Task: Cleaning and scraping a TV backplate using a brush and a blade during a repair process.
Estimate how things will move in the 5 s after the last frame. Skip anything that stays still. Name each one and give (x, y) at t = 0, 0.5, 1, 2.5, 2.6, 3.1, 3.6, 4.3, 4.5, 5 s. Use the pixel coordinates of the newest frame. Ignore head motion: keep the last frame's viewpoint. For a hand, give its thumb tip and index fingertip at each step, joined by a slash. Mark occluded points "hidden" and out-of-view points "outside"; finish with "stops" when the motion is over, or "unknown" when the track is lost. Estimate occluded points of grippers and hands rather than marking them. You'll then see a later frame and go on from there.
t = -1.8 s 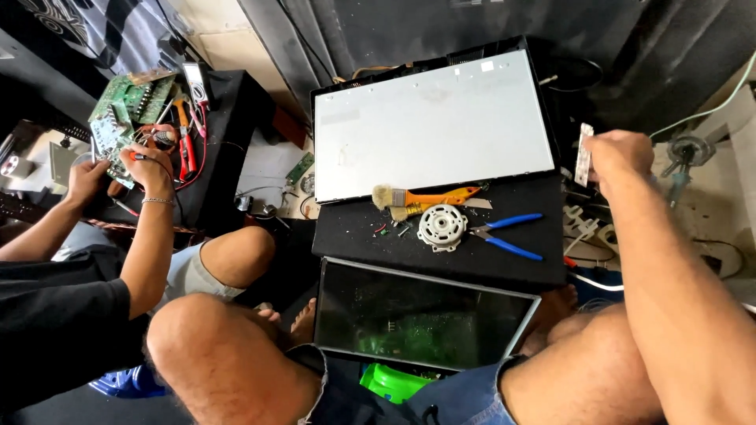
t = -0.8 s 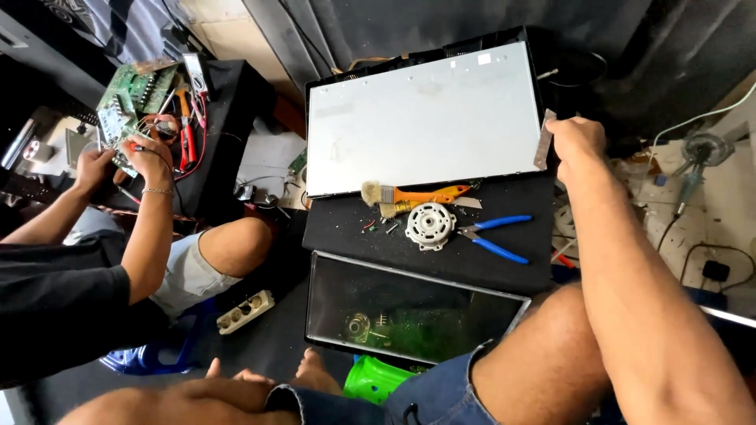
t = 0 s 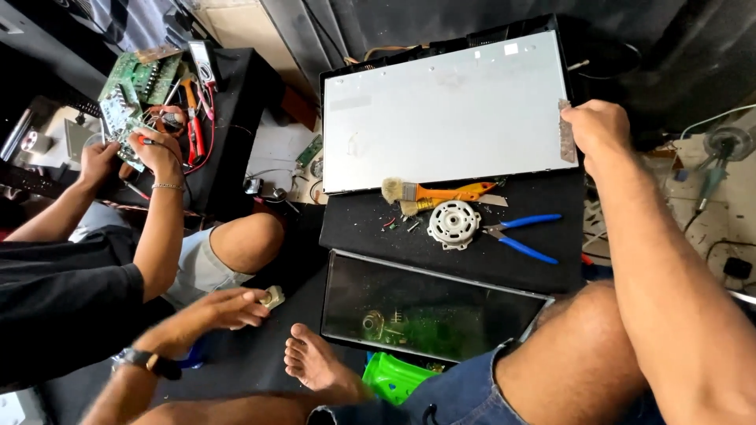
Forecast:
flat metal scraper blade: (567, 132) (562, 143) (578, 153) (563, 93) (554, 96) (554, 96) (548, 94) (521, 101) (520, 101) (546, 92)
white TV backplate with black frame: (445, 113) (445, 116) (452, 127) (444, 130) stops
left hand: (250, 296)/(269, 296) (329, 149)/(318, 159) (343, 158)/(331, 169) (377, 203)/(371, 159) stops
right hand: (563, 113)/(566, 119) (557, 120)/(562, 122) (569, 131)/(572, 136) (573, 99)/(567, 87) (565, 101)/(557, 90) (563, 103)/(553, 94) (555, 102)/(547, 94) (531, 105)/(523, 98) (529, 106)/(521, 99) (555, 97)/(547, 93)

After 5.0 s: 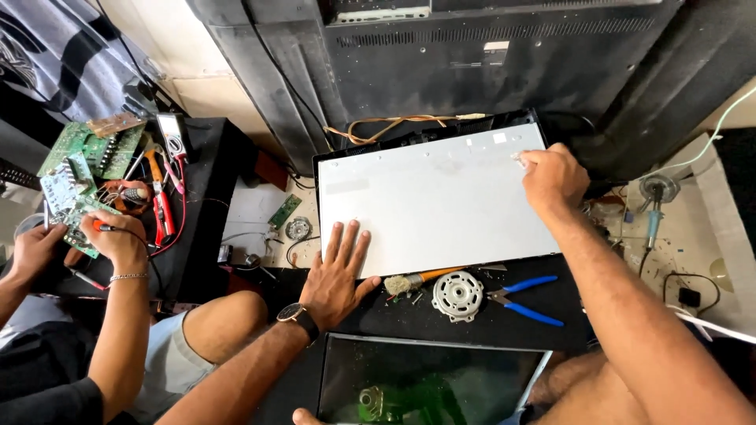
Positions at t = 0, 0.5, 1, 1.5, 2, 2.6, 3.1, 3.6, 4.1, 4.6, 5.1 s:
flat metal scraper blade: (521, 161) (532, 158) (522, 158) (516, 160) (515, 160) (503, 168) (502, 167) (500, 173) (488, 172) (492, 169) (496, 170)
left hand: (381, 278)/(368, 233) (379, 285)/(367, 234) (378, 321)/(366, 234) (378, 323)/(366, 234) (378, 322)/(368, 233) stops
right hand: (530, 165)/(522, 161) (540, 164)/(533, 156) (530, 163)/(524, 156) (526, 165)/(516, 160) (523, 168)/(515, 161) (513, 175)/(506, 167) (511, 172)/(505, 164) (508, 180)/(502, 171) (498, 181)/(490, 173) (497, 176)/(495, 167) (502, 179)/(498, 167)

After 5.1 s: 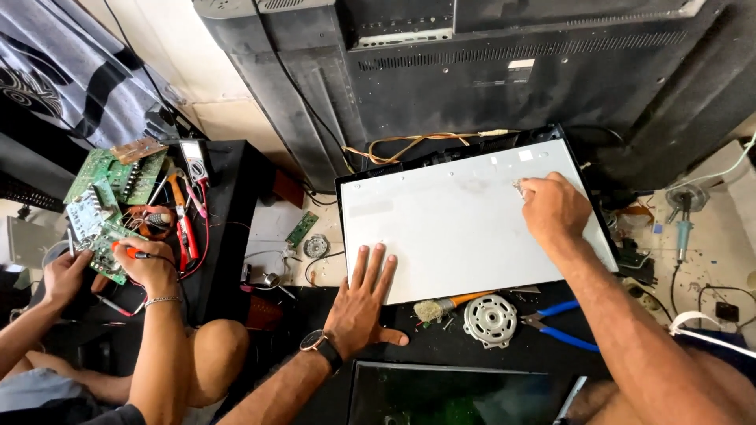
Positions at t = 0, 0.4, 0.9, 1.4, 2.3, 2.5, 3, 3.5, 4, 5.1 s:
flat metal scraper blade: (520, 188) (502, 196) (541, 178) (544, 183) (541, 175) (540, 173) (524, 185) (520, 184) (521, 187) (517, 181)
right hand: (527, 197)/(522, 185) (507, 205)/(503, 197) (554, 182)/(542, 185) (550, 192)/(547, 185) (544, 181)/(540, 172) (548, 179)/(542, 171) (529, 192)/(524, 185) (528, 191)/(521, 184) (529, 193)/(523, 186) (525, 188)/(517, 180)

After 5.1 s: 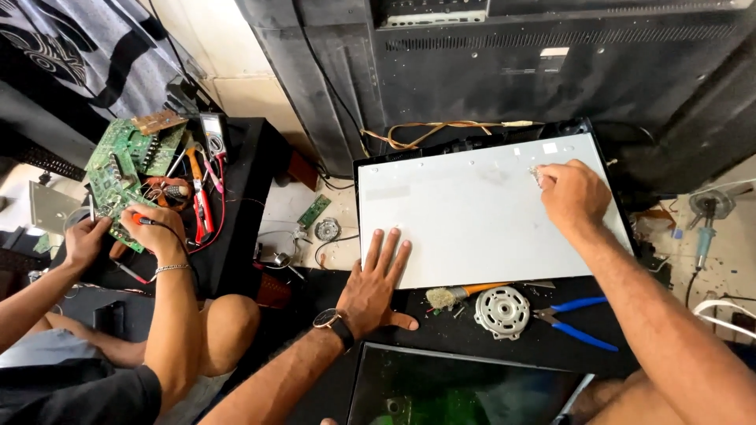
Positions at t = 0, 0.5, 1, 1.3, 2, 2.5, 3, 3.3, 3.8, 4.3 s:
flat metal scraper blade: (537, 175) (535, 175) (521, 173) (518, 176) (510, 191) (539, 176) (543, 183) (552, 158) (553, 162) (563, 156)
right hand: (545, 182)/(537, 174) (543, 181)/(536, 175) (529, 181)/(521, 176) (524, 185)/(518, 179) (518, 199)/(508, 181) (541, 164)/(537, 151) (535, 178)/(533, 156) (555, 168)/(555, 150) (562, 168)/(557, 153) (572, 161)/(566, 145)

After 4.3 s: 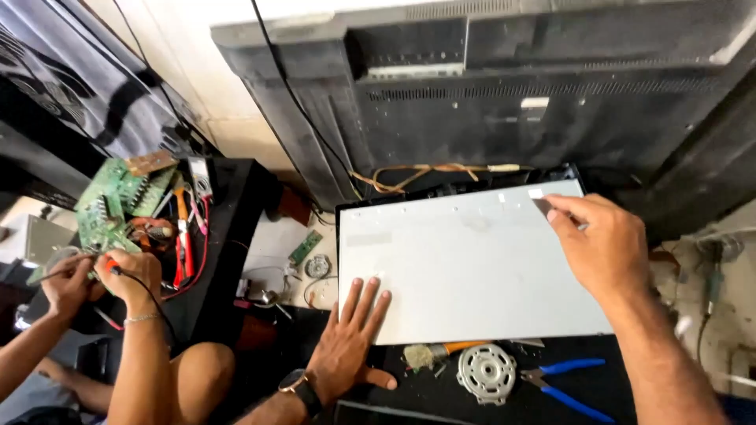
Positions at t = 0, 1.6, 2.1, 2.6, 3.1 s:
flat metal scraper blade: (546, 208) (569, 213) (585, 211) (609, 208) (646, 203)
right hand: (555, 214)/(549, 197) (579, 218)/(566, 215) unknown

